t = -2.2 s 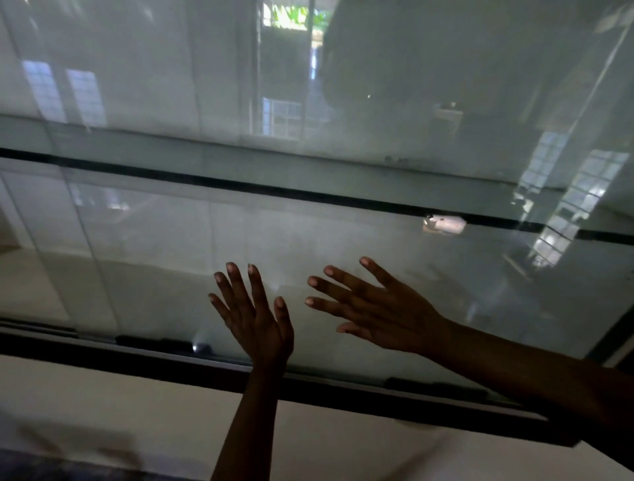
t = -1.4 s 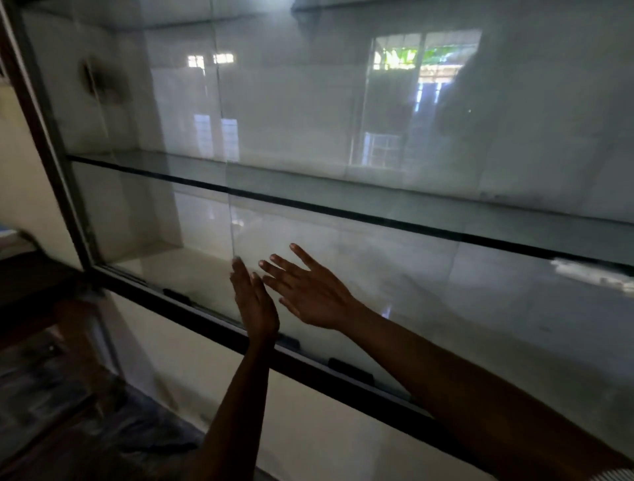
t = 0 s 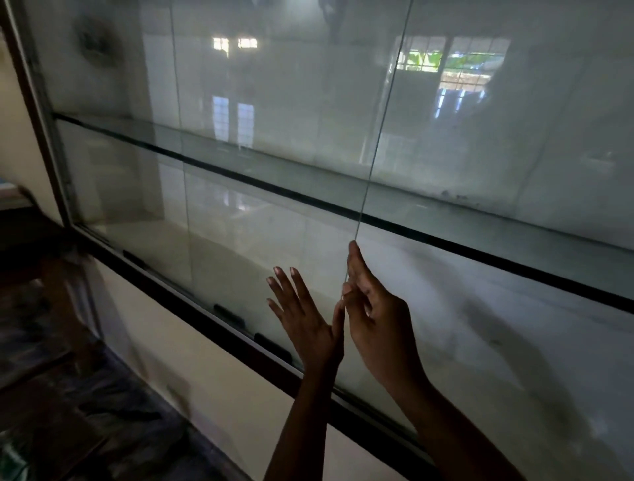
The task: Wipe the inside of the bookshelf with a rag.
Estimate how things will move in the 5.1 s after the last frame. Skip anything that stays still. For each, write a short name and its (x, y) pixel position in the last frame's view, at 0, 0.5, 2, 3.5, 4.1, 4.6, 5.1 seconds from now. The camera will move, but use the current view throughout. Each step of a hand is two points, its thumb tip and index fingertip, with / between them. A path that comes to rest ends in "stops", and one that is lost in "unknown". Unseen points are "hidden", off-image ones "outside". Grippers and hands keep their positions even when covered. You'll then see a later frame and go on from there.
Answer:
sliding glass door panel: (193, 149) (120, 107) (184, 165) stops
sliding glass door panel: (416, 178) (416, 178) (416, 178) (399, 173) (314, 151) (284, 163) (276, 185)
left hand: (329, 289)/(287, 262) (265, 258)/(228, 236) (332, 347)/(329, 303) (464, 383)/(516, 374) (360, 332)/(397, 322) (356, 335)/(394, 316) (374, 300)/(343, 274)
right hand: (335, 281)/(357, 238) (273, 220)/(276, 204) (346, 307)/(341, 292) (503, 406)/(519, 397) (379, 351)/(398, 338) (401, 317)/(410, 298) (347, 252)/(352, 231)

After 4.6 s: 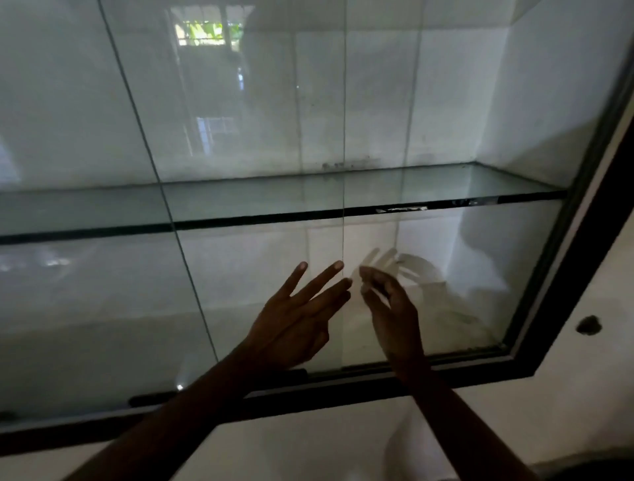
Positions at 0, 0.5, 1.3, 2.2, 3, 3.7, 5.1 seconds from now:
sliding glass door panel: (163, 188) (201, 221) (118, 222) (113, 234) stops
left hand: (327, 320)/(349, 285) (330, 282)/(288, 274) (258, 297)/(209, 297) (294, 394)/(270, 383) outside outside outside
right hand: (356, 283)/(355, 264) (293, 253)/(284, 231) (227, 247)/(216, 240) (319, 342)/(311, 331) outside outside outside

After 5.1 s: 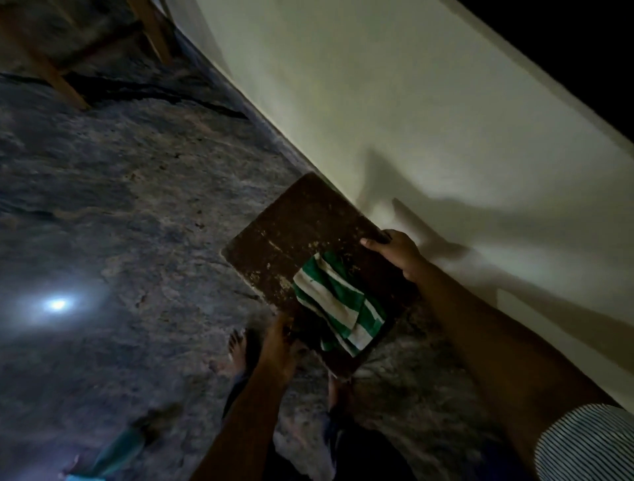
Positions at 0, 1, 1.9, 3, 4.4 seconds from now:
small brown wooden stool: (319, 273) (350, 318) outside hidden hidden
green and white striped rag: (339, 303) (339, 303) outside hidden hidden
left hand: (292, 318)/(302, 318) (331, 369)/(341, 369) (398, 344)/(435, 246) unknown
right hand: (359, 236)/(376, 239) (382, 308)/(398, 295) unknown

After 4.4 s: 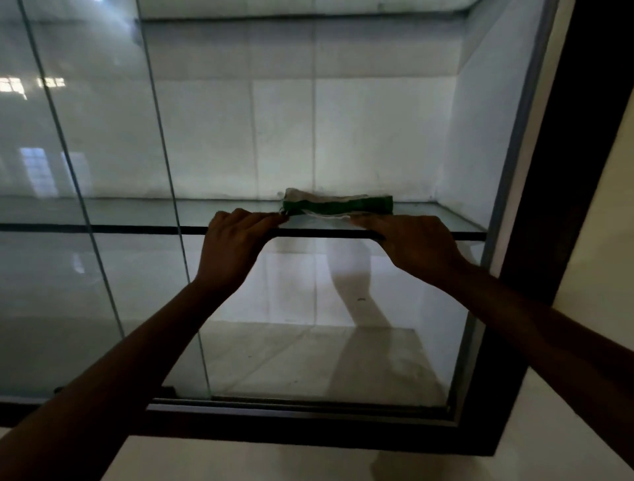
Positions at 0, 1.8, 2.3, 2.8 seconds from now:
green and white striped rag: (337, 204) (330, 179) outside outside
left hand: (273, 230)/(280, 214) (248, 72)/(264, 95) unknown
right hand: (373, 237)/(356, 223) (346, 232)/(327, 218) unknown

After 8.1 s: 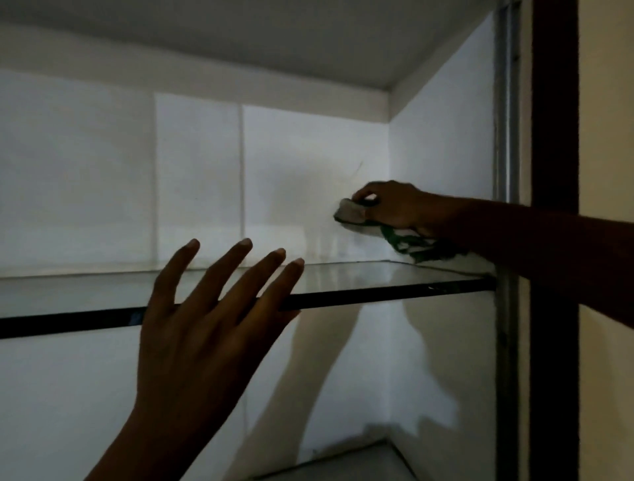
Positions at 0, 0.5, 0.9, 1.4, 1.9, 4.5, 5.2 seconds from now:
green and white striped rag: (391, 228) (383, 242) (375, 256) (360, 279) (370, 406) outside outside

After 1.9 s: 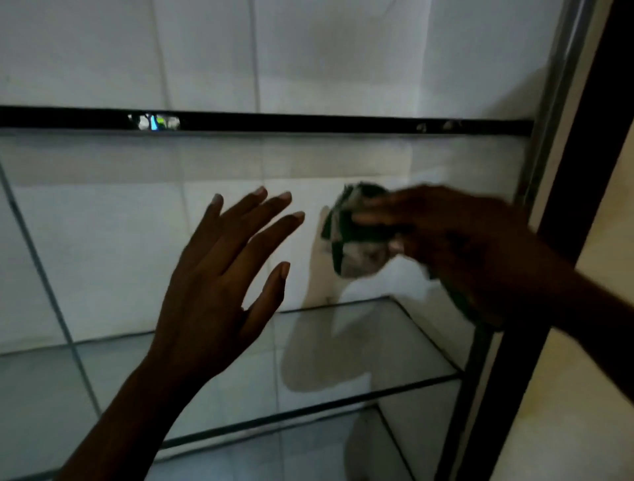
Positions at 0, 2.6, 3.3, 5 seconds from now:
green and white striped rag: (381, 238) (42, 380) (169, 405) (357, 469)
left hand: (285, 255)/(291, 203) (43, 401)/outside (112, 446)/(53, 397) outside/(281, 471)
right hand: (386, 237)/(362, 213) outside (163, 422)/(128, 404) (358, 476)/(337, 446)

